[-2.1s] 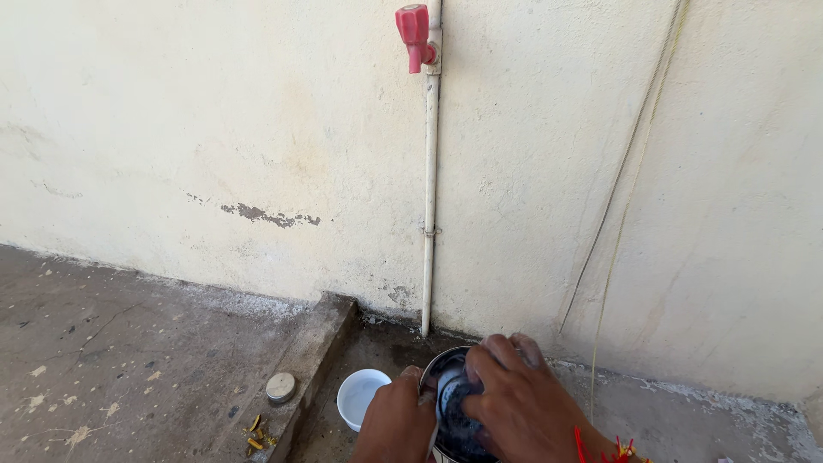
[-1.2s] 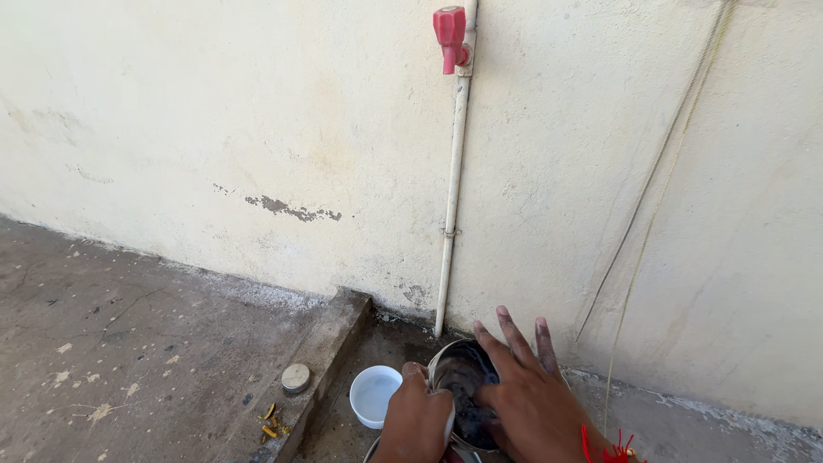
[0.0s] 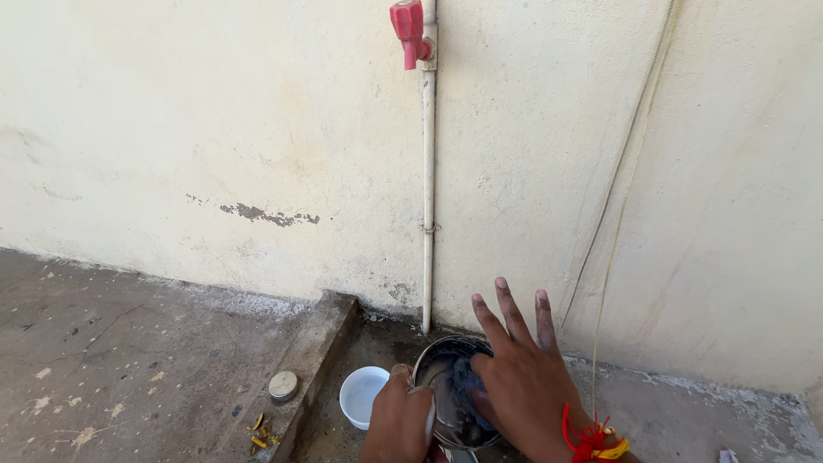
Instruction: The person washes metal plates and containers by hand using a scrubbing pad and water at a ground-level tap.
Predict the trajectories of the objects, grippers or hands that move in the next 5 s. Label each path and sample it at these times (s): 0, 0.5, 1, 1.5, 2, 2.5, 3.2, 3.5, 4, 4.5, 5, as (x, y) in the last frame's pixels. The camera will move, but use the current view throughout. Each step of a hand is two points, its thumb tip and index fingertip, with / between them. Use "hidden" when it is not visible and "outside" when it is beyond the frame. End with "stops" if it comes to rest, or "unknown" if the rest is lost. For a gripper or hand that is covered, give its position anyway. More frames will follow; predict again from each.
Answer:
small steel bowl: (462, 391) (457, 384) (461, 388) (442, 386) (455, 403) (464, 395) (464, 395) (467, 397) (452, 398) (464, 402) (458, 393)
dark scrubbing pad: (471, 388) (461, 407) (454, 370) (460, 367) (443, 383) (451, 392) (475, 390) (473, 392) (451, 410) (467, 424) (463, 402)
left hand: (432, 418)/(427, 401) (424, 384)/(423, 374) (446, 402)/(434, 390) (410, 397)/(409, 405) (435, 426)/(429, 399) (442, 412)/(444, 420) (423, 358)/(461, 427) (429, 357)/(446, 411) (434, 409)/(431, 347) (441, 369)/(425, 366) (442, 355)/(418, 373)
right hand: (478, 405)/(485, 389) (468, 423)/(455, 390) (464, 392)/(474, 370) (461, 381)/(474, 364) (445, 385)/(458, 375) (450, 387)/(453, 383) (469, 388)/(482, 360) (462, 379)/(483, 326) (473, 432)/(470, 417) (485, 426)/(485, 420) (484, 429)/(487, 401)

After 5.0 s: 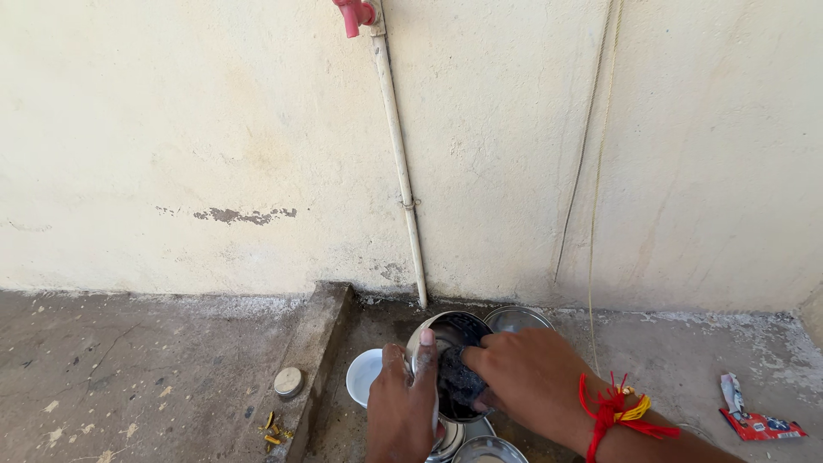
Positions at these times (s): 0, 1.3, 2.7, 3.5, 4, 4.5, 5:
small steel bowl: (454, 365) (450, 388) (449, 344) (436, 339) (433, 340) (430, 342) (446, 324)
dark scrubbing pad: (460, 374) (455, 425) (481, 316) (477, 314) (466, 327) (458, 333) (484, 282)
left hand: (432, 332)/(413, 352) (421, 370)/(412, 364) (439, 353)/(442, 359) (426, 354)/(429, 350) (425, 349)/(430, 350) (420, 350)/(423, 351) (417, 339)/(435, 345)
right hand: (484, 398)/(484, 369) (480, 456)/(455, 426) (453, 323)/(468, 301) (463, 331)/(446, 302) (458, 342)/(436, 318) (458, 347)/(436, 324) (494, 280)/(470, 268)

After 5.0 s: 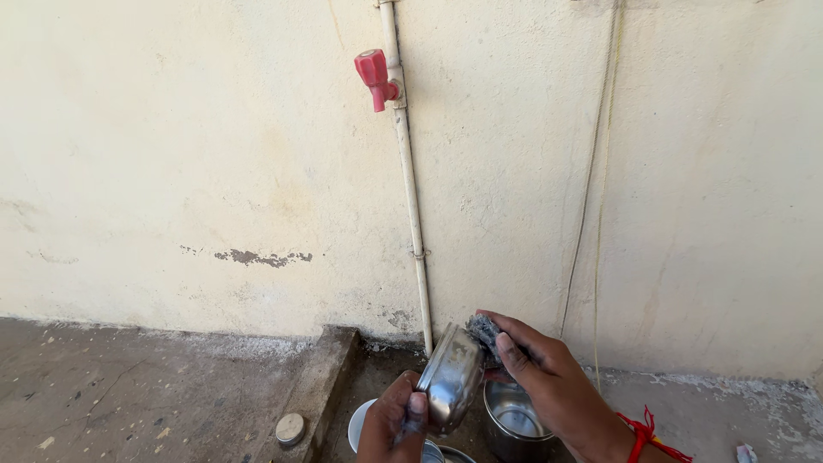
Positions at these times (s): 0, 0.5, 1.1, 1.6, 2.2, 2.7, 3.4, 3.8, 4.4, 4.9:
small steel bowl: (450, 376) (443, 385) (418, 358) (424, 371) (427, 374) (444, 368) (419, 372) (432, 382) (448, 385) (437, 384)
dark scrubbing pad: (487, 337) (477, 359) (455, 341) (455, 372) (463, 356) (469, 348) (448, 392) (445, 379) (469, 352) (461, 356)
left hand: (422, 390)/(439, 396) (423, 391)/(439, 393) (377, 320)/(401, 322) (379, 349)/(416, 355) (375, 347)/(414, 354) (403, 339)/(434, 356) (378, 340)/(415, 359) (399, 346)/(431, 369) (413, 349)/(445, 372) (399, 347)/(435, 364)
right hand: (497, 336)/(474, 322) (469, 371)/(458, 336) (451, 351)/(442, 321) (458, 381)/(449, 358) (463, 368)/(456, 346) (476, 353)/(465, 335) (445, 397)/(432, 382) (456, 386)/(431, 367) (478, 359)/(453, 340) (473, 364)/(449, 344)

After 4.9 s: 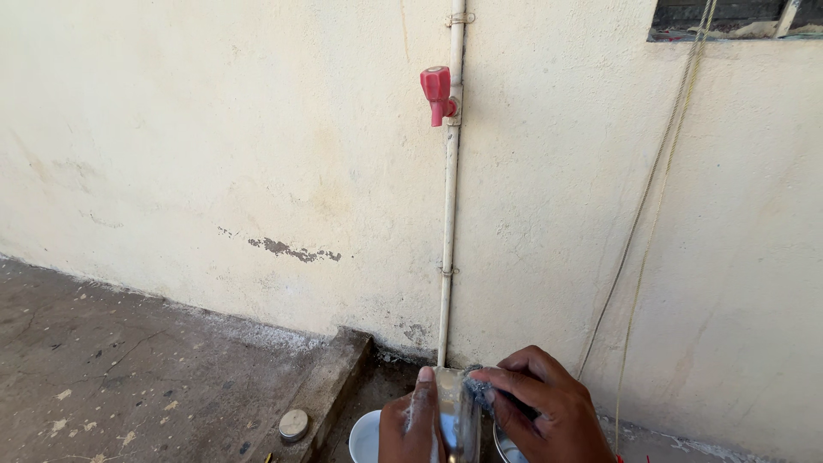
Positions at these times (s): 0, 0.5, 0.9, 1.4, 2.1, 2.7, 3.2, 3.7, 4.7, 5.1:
small steel bowl: (455, 415) (455, 415) (444, 410) (451, 420) (434, 404) (448, 422) (424, 405) (484, 416) (475, 417) (467, 424)
dark scrubbing pad: (486, 391) (487, 404) (480, 411) (469, 397) (465, 428) (473, 405) (471, 419) (489, 397) (485, 402) (475, 418)
left hand: (422, 370)/(455, 394) (419, 369)/(447, 397) (407, 362)/(442, 381) (415, 371)/(448, 401) (380, 368)/(410, 377) (395, 371)/(417, 379) (376, 363)/(413, 378) (482, 424)/(503, 388) (459, 414)/(464, 402) (440, 396)/(455, 393)
right hand: (497, 402)/(476, 377) (488, 415)/(473, 384) (481, 417)/(477, 406) (482, 412)/(470, 385) (459, 426)/(450, 410) (476, 417)/(470, 398) (459, 438)/(465, 383) (506, 398)/(483, 374) (487, 396)/(477, 352) (478, 424)/(463, 386)

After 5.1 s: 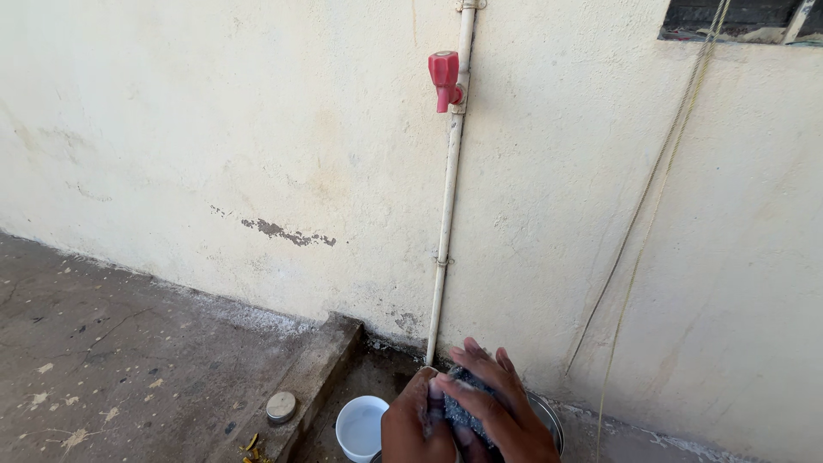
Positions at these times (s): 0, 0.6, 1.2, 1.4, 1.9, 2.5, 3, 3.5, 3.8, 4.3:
small steel bowl: (457, 409) (457, 388) (452, 376) (452, 392) (437, 407) (435, 413) (433, 415) (434, 412) (428, 421) (449, 401)
dark scrubbing pad: (467, 403) (478, 376) (492, 361) (449, 408) (467, 402) (479, 397) (477, 381) (493, 387) (466, 396) (506, 375)
left hand: (432, 381)/(446, 379) (419, 372)/(433, 383) (414, 361)/(431, 388) (413, 374)/(429, 392) (397, 387)/(414, 403) (393, 373)/(407, 407) (391, 376)/(408, 396) (375, 375)/(381, 391) (383, 383)/(389, 396) (385, 362)/(402, 386)
right hand: (470, 409)/(456, 371) (490, 372)/(477, 342) (484, 373)/(495, 323) (457, 430)/(458, 367) (467, 421)/(469, 359) (486, 397)/(471, 360) (493, 378)/(467, 358) (511, 379)/(480, 363) (490, 395)/(467, 371) (528, 372)/(495, 356)

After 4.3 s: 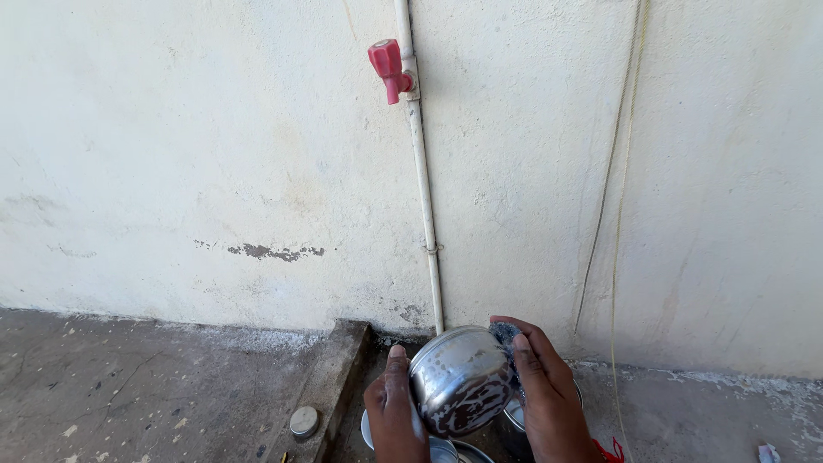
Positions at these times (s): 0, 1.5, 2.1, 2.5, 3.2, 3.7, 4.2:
small steel bowl: (459, 381) (445, 387) (444, 389) (441, 395) (437, 382) (443, 390) (445, 399)
dark scrubbing pad: (507, 345) (485, 374) (482, 356) (475, 372) (482, 374) (486, 388) (475, 396)
left hand: (390, 356)/(411, 375) (382, 338)/(405, 375) (384, 351)/(399, 400) (384, 352)/(400, 385) (385, 346)/(409, 385) (395, 351)/(417, 392) (400, 359)/(415, 409)
right hand: (526, 338)/(494, 328) (453, 413)/(461, 325) (489, 364)/(473, 331) (477, 378)/(464, 338) (478, 391)/(460, 337) (488, 394)/(461, 347) (483, 391)/(460, 345)

